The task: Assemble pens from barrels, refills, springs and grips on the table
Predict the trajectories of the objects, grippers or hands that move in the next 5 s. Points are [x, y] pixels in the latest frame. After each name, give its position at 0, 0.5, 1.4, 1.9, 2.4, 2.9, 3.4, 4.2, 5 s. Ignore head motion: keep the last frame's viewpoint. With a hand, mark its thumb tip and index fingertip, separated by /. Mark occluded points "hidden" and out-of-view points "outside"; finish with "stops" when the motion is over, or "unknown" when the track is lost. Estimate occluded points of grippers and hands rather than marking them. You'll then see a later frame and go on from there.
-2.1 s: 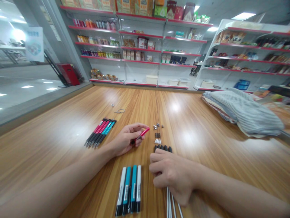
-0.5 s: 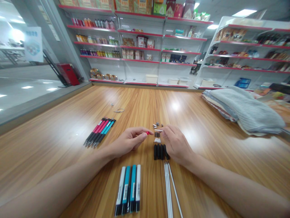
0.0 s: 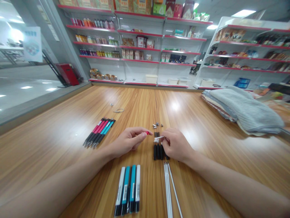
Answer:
red pen barrel: [145, 133] [144, 133] [145, 133] [145, 133] [145, 134] [148, 139] [147, 136] [146, 138] [145, 138]
white pen refill: [160, 137] [166, 134] [166, 133] [166, 134] [164, 128] [154, 142] [157, 137] stops
left hand: [146, 135]/[151, 135] [146, 135]/[151, 135] [146, 135]/[151, 135] [145, 135]/[151, 135] [146, 136]/[151, 136] [151, 142]/[155, 144] [148, 137]/[151, 139] [152, 140]/[154, 144] [151, 139]/[152, 141]
right hand: [166, 140]/[164, 143] [165, 139]/[170, 141] [166, 138]/[170, 140] [169, 139]/[169, 140] [165, 132]/[164, 132] [156, 141]/[155, 140] [162, 135]/[165, 141] [159, 140]/[152, 133] [165, 137]/[160, 135]

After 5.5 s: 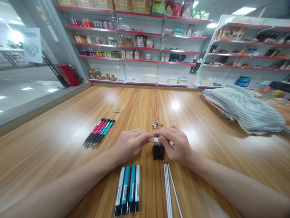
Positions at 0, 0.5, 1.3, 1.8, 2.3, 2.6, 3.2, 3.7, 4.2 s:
left hand: [149, 142]/[152, 139] [150, 143]/[146, 145] [147, 139]/[143, 143] stops
right hand: [161, 140]/[155, 134] [163, 138]/[157, 130] [165, 132]/[161, 131] [161, 135]/[159, 132] [162, 134]/[160, 133] [162, 135]/[160, 132] [162, 135]/[162, 133] [163, 132]/[164, 133] [164, 135]/[165, 136]

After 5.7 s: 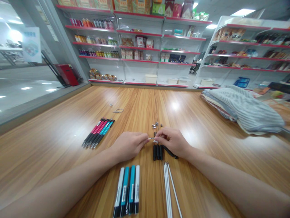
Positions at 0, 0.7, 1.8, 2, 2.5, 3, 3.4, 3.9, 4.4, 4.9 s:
black pen grip: [169, 151] [169, 151] [167, 144] [167, 143] [166, 137] [165, 133] [163, 134] [160, 132] [151, 137] [151, 137]
right hand: [156, 139]/[157, 139] [165, 126]/[164, 131] [168, 147]/[156, 137] [168, 146]/[157, 137] [169, 132]/[166, 133] [169, 130]/[167, 130] [167, 131]/[165, 130] [166, 131]/[165, 130] [159, 140]/[157, 136] [158, 141]/[156, 137]

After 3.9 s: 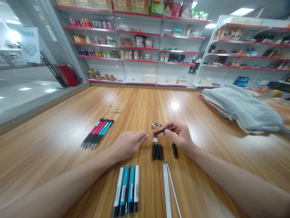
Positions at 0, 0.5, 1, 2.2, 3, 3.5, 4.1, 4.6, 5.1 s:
black pen grip: [159, 132] [151, 136] stops
left hand: [147, 138]/[142, 142] [147, 140]/[146, 140] [147, 140]/[146, 140] [147, 140]/[142, 143] [147, 140]/[144, 141] [148, 140]/[147, 138] stops
right hand: [166, 131]/[164, 129] [159, 139]/[157, 136] [157, 141]/[156, 137] [157, 139]/[156, 137] [157, 139]/[156, 135] [157, 138]/[157, 138] [156, 139]/[156, 140] stops

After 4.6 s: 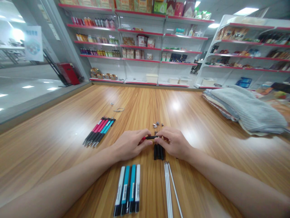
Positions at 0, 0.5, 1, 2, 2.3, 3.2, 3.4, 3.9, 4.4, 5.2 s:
right hand: [157, 140]/[157, 139] [157, 140]/[157, 140] [156, 141]/[157, 141] [156, 142]/[158, 145] [156, 142]/[156, 142] [156, 142]/[158, 144] [157, 143]/[155, 140] [157, 142]/[155, 141] [157, 142]/[156, 142] [161, 134]/[162, 139]

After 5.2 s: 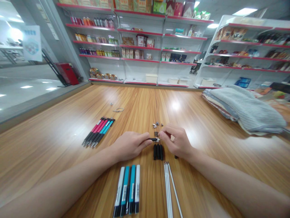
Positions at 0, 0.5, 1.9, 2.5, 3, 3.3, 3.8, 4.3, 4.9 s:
red pen barrel: hidden hidden [135, 135] [135, 136] [139, 134] [139, 136] [141, 140] stops
black pen grip: [153, 139] [153, 140] [137, 119] [142, 119] [149, 129] [150, 131] [153, 137] stops
silver cone pen tip: [162, 125] [162, 125] [162, 125] [161, 125] [166, 121] [166, 124] [160, 136] stops
left hand: [150, 143]/[145, 143] [150, 144]/[144, 144] [138, 123]/[140, 126] [140, 122]/[143, 127] [148, 133]/[147, 135] [149, 135]/[149, 137] [151, 141]/[153, 141] stops
right hand: [161, 134]/[162, 139] [164, 132]/[163, 137] [168, 129]/[165, 127] [165, 128]/[160, 127] [172, 125]/[167, 123] [171, 126]/[167, 126] [162, 139]/[164, 137] [162, 142]/[158, 138] [161, 141]/[160, 138]

